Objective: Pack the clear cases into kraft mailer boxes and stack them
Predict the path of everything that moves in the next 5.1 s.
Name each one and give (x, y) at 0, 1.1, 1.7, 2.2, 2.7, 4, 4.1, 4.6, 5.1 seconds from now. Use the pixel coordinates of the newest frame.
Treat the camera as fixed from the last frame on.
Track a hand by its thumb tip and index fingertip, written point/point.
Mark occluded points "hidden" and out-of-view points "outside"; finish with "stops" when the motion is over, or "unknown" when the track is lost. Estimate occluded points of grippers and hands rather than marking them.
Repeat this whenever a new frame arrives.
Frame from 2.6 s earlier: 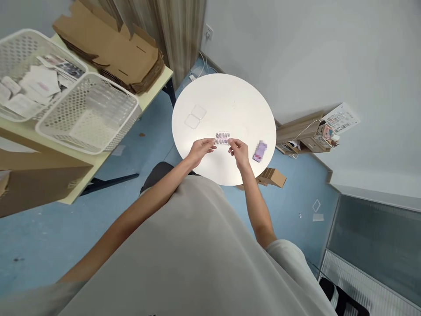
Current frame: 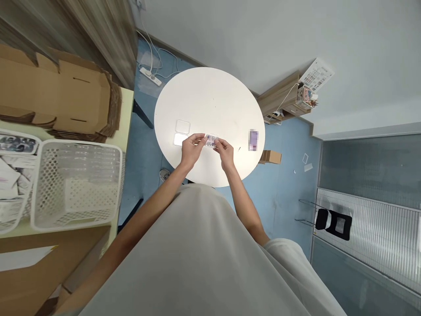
card of purple press-on nails: (210, 140) (185, 142) (181, 143) (191, 151) (198, 156) (190, 141) stops
clear hinged plastic case: (182, 133) (182, 133) (182, 136) (191, 145) (198, 154) (190, 140) stops
left hand: (209, 137)/(206, 136) (170, 144)/(169, 142) (176, 139)/(173, 130) (187, 142)/(181, 136) (192, 148)/(185, 145) (183, 145)/(182, 144) (180, 142)/(179, 140) (181, 148)/(177, 145) (177, 165)/(174, 163)
right hand: (215, 139)/(214, 140) (187, 141)/(189, 142) (187, 141)/(189, 140) (197, 147)/(196, 142) (205, 151)/(202, 150) (195, 147)/(193, 150) (192, 145)/(190, 149) (193, 145)/(191, 148) (188, 154)/(187, 157)

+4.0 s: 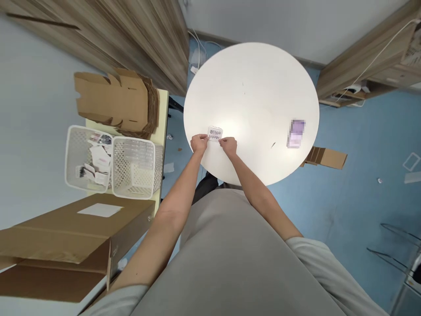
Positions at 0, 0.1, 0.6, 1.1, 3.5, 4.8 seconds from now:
white foam wrapping sheet: hidden hidden hidden hidden (37, 271) (255, 136)
left hand: (209, 139)/(209, 137) (206, 135)/(206, 134) (205, 142)/(203, 139) (195, 161)/(194, 158) (56, 309)/(73, 275) (261, 171)/(227, 138)
right hand: (220, 141)/(218, 144) (218, 139)/(215, 143) (218, 139)/(216, 142) (209, 149)/(209, 152) (48, 269)/(52, 273) (251, 152)/(256, 134)

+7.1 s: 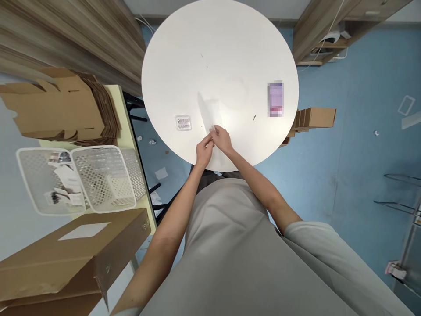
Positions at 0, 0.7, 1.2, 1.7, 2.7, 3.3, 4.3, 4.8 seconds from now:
card of purple press-on nails: (184, 123) (184, 123) (184, 123) (184, 123) (208, 137) (216, 140) hidden hidden
clear hinged plastic case: (184, 123) (184, 123) (184, 123) (184, 123) (208, 137) (216, 140) stops
white foam wrapping sheet: (210, 116) (217, 119) (214, 121) (213, 117) (218, 120) (218, 122) (211, 124) (212, 124)
left hand: (212, 138)/(214, 135) (206, 126)/(204, 133) (199, 123)/(197, 131) (201, 124)/(198, 122) (209, 145)/(207, 130) (217, 147)/(216, 133) (206, 140)/(206, 141) (206, 140)/(205, 138)
right hand: (204, 126)/(207, 129) (232, 117)/(232, 128) (228, 115)/(231, 125) (229, 116)/(232, 125) (235, 139)/(237, 136) (235, 141)/(236, 144) (221, 139)/(222, 138) (217, 136)/(221, 143)

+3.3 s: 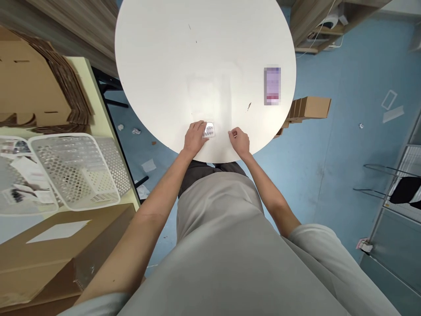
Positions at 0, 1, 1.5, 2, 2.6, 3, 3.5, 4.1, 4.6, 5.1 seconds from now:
white foam wrapping sheet: (210, 109) (202, 112) (202, 112) (202, 108) (202, 107) (200, 103) (200, 102) (199, 101) (201, 106) (201, 106)
left hand: (209, 137)/(208, 122) (197, 130)/(197, 130) (197, 129)/(196, 127) (215, 149)/(212, 124) (205, 139)/(210, 121) (201, 123)/(200, 121) (194, 115)/(196, 116) (205, 122)/(207, 112) (203, 129)/(204, 116) (199, 107)/(198, 115)
right hand: (229, 131)/(229, 135) (213, 129)/(215, 128) (209, 125)/(213, 133) (209, 125)/(214, 134) (218, 131)/(208, 122) (209, 121)/(211, 122) (208, 112)/(212, 114) (208, 121)/(204, 112) (206, 126)/(207, 115) (206, 110)/(210, 116)

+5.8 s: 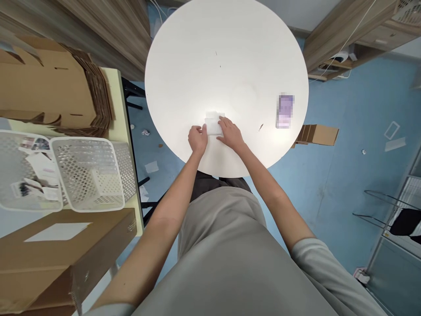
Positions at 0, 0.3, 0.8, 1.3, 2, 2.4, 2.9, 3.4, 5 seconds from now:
white foam wrapping sheet: (214, 124) (214, 123) (220, 116) (195, 102) (167, 90) stops
small kraft mailer box: hidden hidden hidden hidden hidden hidden (99, 100) (109, 100) (215, 120)
left hand: (204, 125)/(203, 129) (202, 131)/(207, 129) (221, 122)/(218, 120) (189, 106)/(187, 101) (163, 95)/(160, 86) (99, 105)/(82, 101) (86, 105)/(88, 107) unknown
right hand: (215, 134)/(215, 124) (212, 132)/(216, 124) (228, 118)/(227, 118) (202, 106)/(205, 102) (178, 91)/(181, 88) (114, 105)/(114, 92) (101, 119)/(92, 107) (112, 126)/(110, 118) (221, 118)/(231, 105)

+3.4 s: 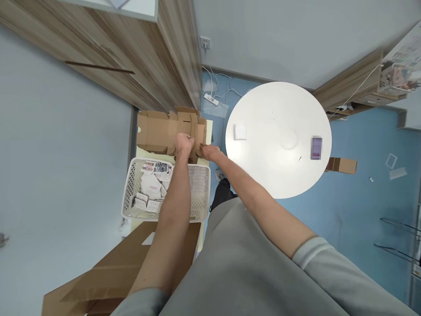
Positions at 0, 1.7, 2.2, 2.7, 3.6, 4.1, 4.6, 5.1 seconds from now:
small kraft mailer box: (201, 136) (264, 150) (263, 149) (264, 151) (262, 154) stops
right hand: (205, 154)/(199, 148) (273, 149)/(277, 141) (268, 171)/(274, 150) (268, 171)/(274, 153) (269, 173)/(272, 157) (268, 175)/(273, 156) (268, 174)/(275, 158) (280, 173)/(277, 173)

